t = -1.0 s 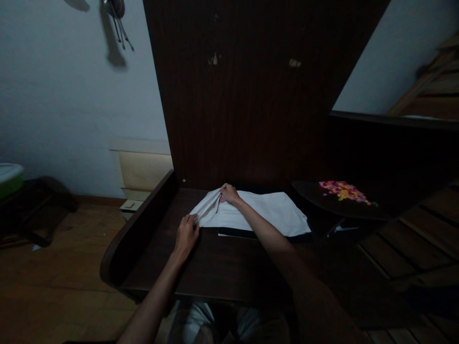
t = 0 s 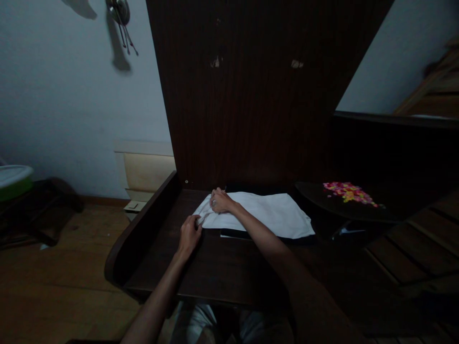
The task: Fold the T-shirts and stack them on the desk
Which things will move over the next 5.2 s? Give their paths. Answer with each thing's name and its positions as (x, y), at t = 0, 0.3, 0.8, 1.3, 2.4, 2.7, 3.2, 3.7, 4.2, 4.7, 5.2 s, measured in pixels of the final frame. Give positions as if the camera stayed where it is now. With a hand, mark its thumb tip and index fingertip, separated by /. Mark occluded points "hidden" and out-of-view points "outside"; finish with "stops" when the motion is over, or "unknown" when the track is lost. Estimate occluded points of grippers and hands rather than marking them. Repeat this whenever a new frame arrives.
left hand: (199, 225)/(201, 218) (196, 223)/(198, 216) (199, 225)/(199, 212) (196, 226)/(198, 212) (190, 228)/(196, 227) (189, 226)/(193, 226) (186, 231)/(182, 234) (201, 199)/(201, 188) (183, 192)/(187, 187) (208, 208)/(208, 210) unknown
right hand: (213, 208)/(211, 207) (209, 211)/(209, 211) (215, 197)/(214, 199) (214, 200)/(213, 203) (220, 197)/(216, 196) (215, 194)/(212, 193) (216, 194)/(212, 193) (201, 196)/(196, 193) (230, 198)/(226, 198) (234, 202)/(230, 197) (234, 203)/(230, 197)

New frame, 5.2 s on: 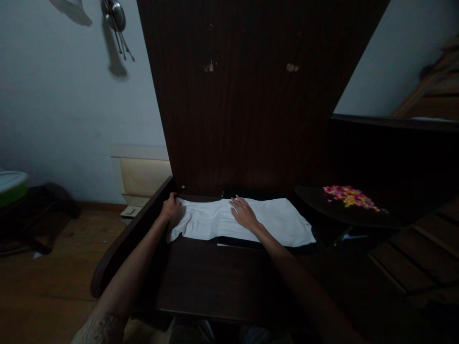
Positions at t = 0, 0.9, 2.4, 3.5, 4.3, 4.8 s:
right hand: (232, 209)/(228, 203) (232, 209)/(228, 204) (193, 216)/(192, 214) (203, 208)/(202, 211) (204, 213)/(204, 217) (190, 236)/(189, 240)

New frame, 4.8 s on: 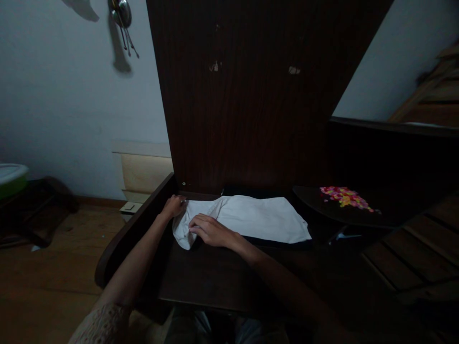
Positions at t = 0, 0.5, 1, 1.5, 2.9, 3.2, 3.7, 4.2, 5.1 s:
left hand: (185, 204)/(188, 202) (182, 203)/(184, 205) (179, 199)/(183, 199) (200, 204)/(200, 207) (177, 207)/(177, 204) (182, 201)/(181, 203) (188, 200)/(188, 195) (185, 201)/(183, 193) (168, 190)/(164, 185)
right hand: (191, 230)/(190, 234) (189, 235)/(187, 237) (190, 237)/(189, 240) (188, 244)/(186, 247) (187, 241)/(186, 243) (189, 232)/(187, 234) (192, 201)/(190, 202) (189, 203)/(187, 195) (222, 203)/(220, 192)

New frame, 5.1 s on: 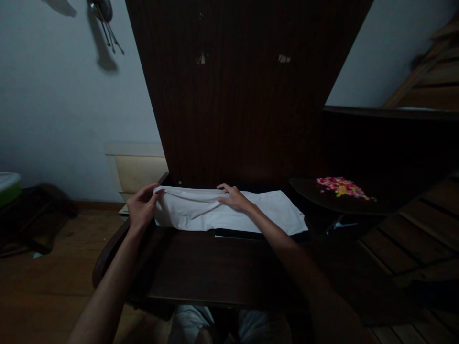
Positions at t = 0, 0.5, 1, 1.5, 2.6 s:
right hand: (219, 200)/(217, 189) (228, 200)/(226, 197) (237, 195)/(237, 196) (243, 196)/(240, 197) (248, 195)/(247, 194)

